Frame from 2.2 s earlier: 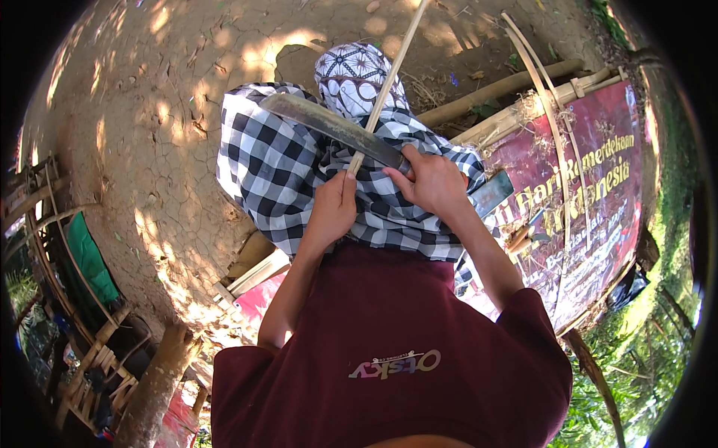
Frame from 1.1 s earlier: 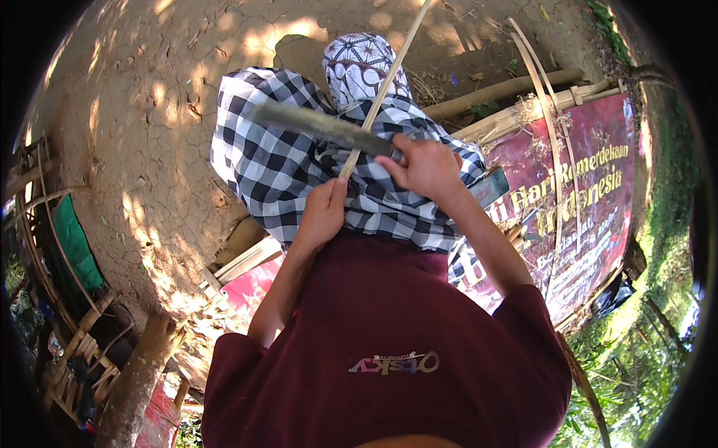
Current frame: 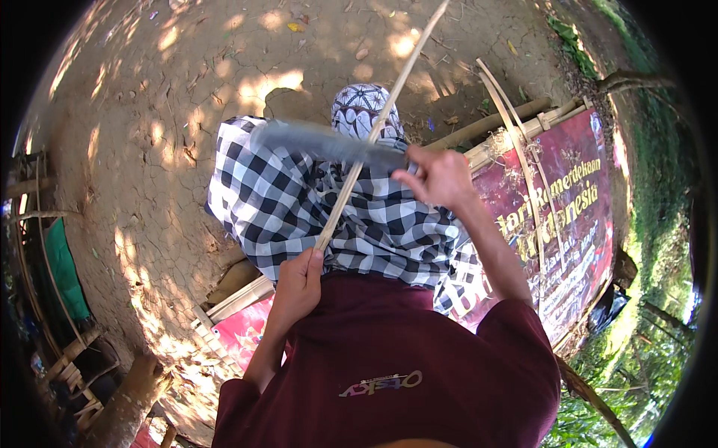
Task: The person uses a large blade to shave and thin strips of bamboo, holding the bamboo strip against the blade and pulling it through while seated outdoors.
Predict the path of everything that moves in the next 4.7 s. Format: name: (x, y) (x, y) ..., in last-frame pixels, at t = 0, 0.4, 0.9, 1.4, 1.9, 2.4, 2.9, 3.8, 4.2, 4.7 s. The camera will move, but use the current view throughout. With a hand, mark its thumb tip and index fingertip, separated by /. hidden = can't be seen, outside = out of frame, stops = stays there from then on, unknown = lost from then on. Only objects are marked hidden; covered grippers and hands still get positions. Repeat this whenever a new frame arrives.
machete with a brown handle: (348, 149) (324, 215) (317, 207) (312, 208) (309, 193) (319, 151) (309, 184) (406, 113) (299, 192) (299, 217)
long thin bamboo strip: (379, 125) (387, 95) (373, 90) (378, 93) (370, 98) (360, 98) (367, 101) (314, 86) (380, 92) (370, 103)
left hand: (319, 250)/(318, 267) (323, 232)/(321, 249) (323, 231)/(322, 246) (323, 226)/(330, 226) (311, 225)/(312, 214) (308, 222)/(305, 209) (315, 218)/(314, 202) (294, 192)/(308, 219) (326, 206)/(331, 236) (313, 219)/(317, 248)
right hand: (397, 172)/(418, 166) (371, 211)/(396, 193) (371, 206)/(391, 191) (365, 214)/(384, 193) (357, 203)/(385, 189) (363, 181)/(390, 173) (351, 201)/(382, 185) (414, 162)/(409, 179) (351, 212)/(370, 189) (348, 221)/(378, 200)

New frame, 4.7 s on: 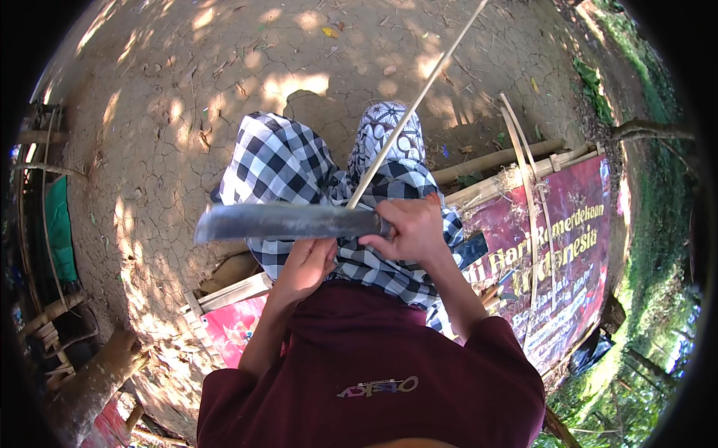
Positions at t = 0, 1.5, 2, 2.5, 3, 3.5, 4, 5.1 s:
machete with a brown handle: (314, 222) (352, 155) (411, 98) (435, 82) (319, 176) (307, 160) (327, 155) (322, 166)
long thin bamboo strip: (402, 123) (391, 128) (384, 130) (382, 125) (297, 131) (251, 149) (272, 150) (166, 163)
left hand: (328, 226)/(327, 255) (334, 236)/(325, 259) (320, 252)/(313, 275) (310, 256)/(301, 281) (305, 207)/(310, 240) (257, 172)/(274, 203) (272, 175)/(291, 205) (217, 194)/(235, 199)
right hand: (362, 233)/(393, 218) (390, 189)/(414, 185) (426, 150)/(441, 157) (446, 135)/(458, 144) (363, 206)/(383, 195) (354, 209)/(370, 203) (347, 231)/(350, 228) (330, 250)/(330, 247)

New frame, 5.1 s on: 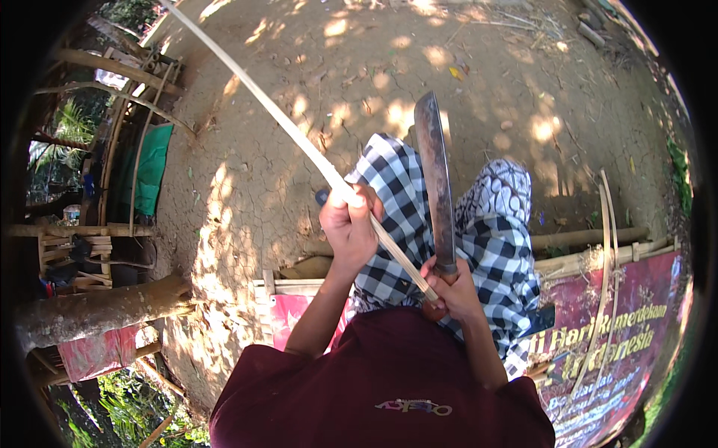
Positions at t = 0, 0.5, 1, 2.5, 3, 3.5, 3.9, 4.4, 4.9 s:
machete with a brown handle: (440, 202) (450, 154) (491, 176) (387, 245) (585, 157) (394, 242) (448, 185) (520, 164) (398, 251)
long thin bamboo strip: (312, 151) (243, 260) (283, 270) (404, 227) (378, 244) (436, 234) (413, 244) (419, 245) (430, 239)
left hand: (352, 194)/(364, 204) (325, 236)/(338, 217) (386, 244)/(393, 217) (390, 246)/(397, 253) (373, 249)/(381, 265) (423, 254)/(423, 277) (408, 256)/(405, 279) (413, 253)/(412, 276) (420, 258)/(418, 276)
right hand: (425, 277)/(425, 274) (443, 208)/(415, 215) (470, 183)/(463, 192) (420, 262)/(455, 244) (564, 205)/(547, 219) (431, 274)/(461, 257) (490, 222)/(509, 228) (515, 227)/(517, 230) (429, 280)/(460, 263)

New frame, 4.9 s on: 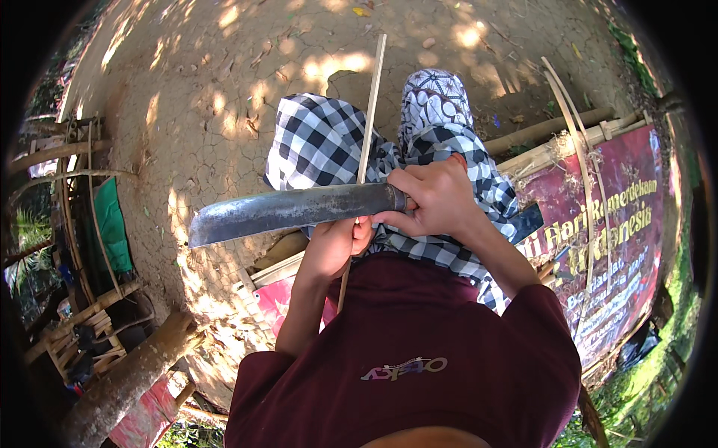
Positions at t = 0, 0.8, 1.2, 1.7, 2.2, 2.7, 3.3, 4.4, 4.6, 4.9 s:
machete with a brown handle: (331, 203) (510, 21) (358, 94) (324, 193) (435, 38) (317, 193) (450, 13) (402, 29) (436, 23) (323, 141)
long thin bamboo strip: (361, 177) (325, 209) (332, 183) (353, 168) (333, 197) (344, 169) (322, 215) (331, 216) (319, 207) (333, 182)
left hand: (359, 201)/(363, 219) (326, 215)/(336, 237) (327, 185)/(339, 214) (341, 193)/(353, 221) (324, 199)/(340, 230) (334, 188)/(349, 214) (309, 213)/(323, 246) (324, 221)/(332, 249) (311, 208)/(321, 240) (320, 185)/(333, 219)
right hand: (375, 220)/(404, 190) (510, 61)/(512, 85) (413, 144)/(433, 135) (366, 205)/(399, 179) (451, 97)/(459, 107) (363, 207)/(391, 179) (453, 53)/(466, 71) (432, 68)/(453, 78) (454, 70)/(463, 87) (382, 167)/(405, 147)

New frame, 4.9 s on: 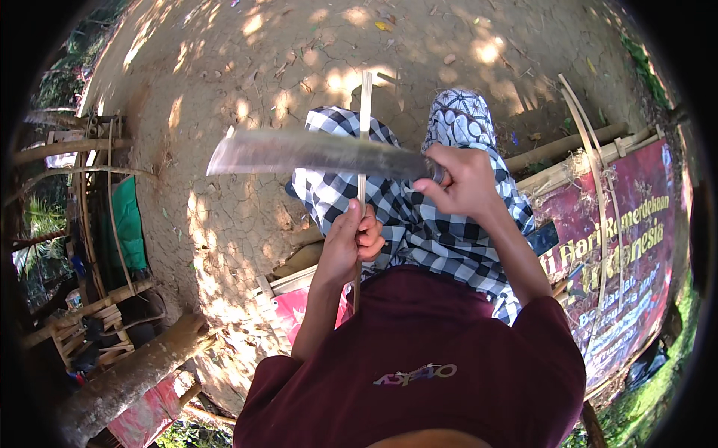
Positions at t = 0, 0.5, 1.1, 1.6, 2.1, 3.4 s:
machete with a brown handle: (353, 156) (366, 153) (443, 67) (340, 218) (361, 191) (432, 75)
long thin bamboo strip: (361, 196) (363, 203) (352, 202) (377, 191) (373, 215) (375, 214)
left hand: (348, 198)/(360, 232) (359, 207)/(373, 234) (349, 209)/(358, 233) (354, 199)/(368, 198) (365, 201)/(374, 199) (372, 225)/(390, 219)
right hand: (409, 184)/(430, 165) (409, 179)/(439, 157) (475, 118)/(486, 124) (388, 233)/(417, 205) (406, 193)/(439, 173) (466, 122)/(484, 127)

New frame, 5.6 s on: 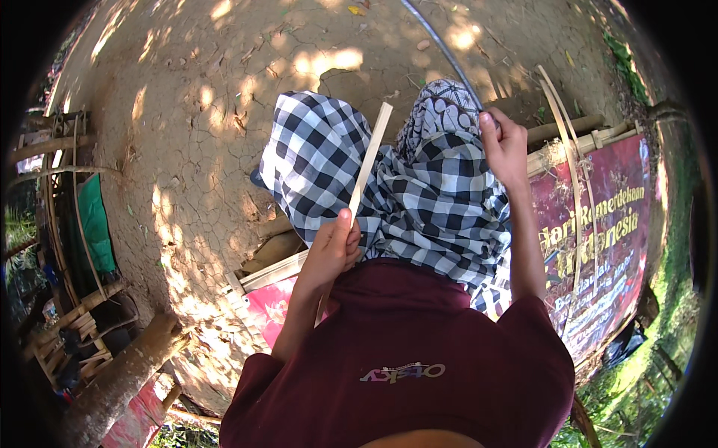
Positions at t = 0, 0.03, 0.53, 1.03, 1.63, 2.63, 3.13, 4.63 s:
machete with a brown handle: (451, 58) (439, 64) (430, 60) (489, 64) (435, 81) (332, 200) (359, 119) (522, 70)
long thin bamboo strip: (355, 205) (357, 202) (371, 203) (367, 206) (350, 203) (353, 222) (344, 203) (354, 241)
left hand: (344, 206)/(347, 245) (347, 204)/(349, 242) (359, 209)/(355, 241) (360, 207)/(360, 237) (342, 197)/(357, 203) (351, 211)/(354, 204) (340, 211)/(344, 201) (349, 254)/(364, 244)
right hand: (475, 116)/(481, 126) (468, 121)/(475, 128) (412, 120)/(416, 119) (441, 105)/(444, 113) (432, 137)/(439, 149) (365, 218)/(395, 195) (400, 154)/(431, 144) (524, 101)/(523, 121)

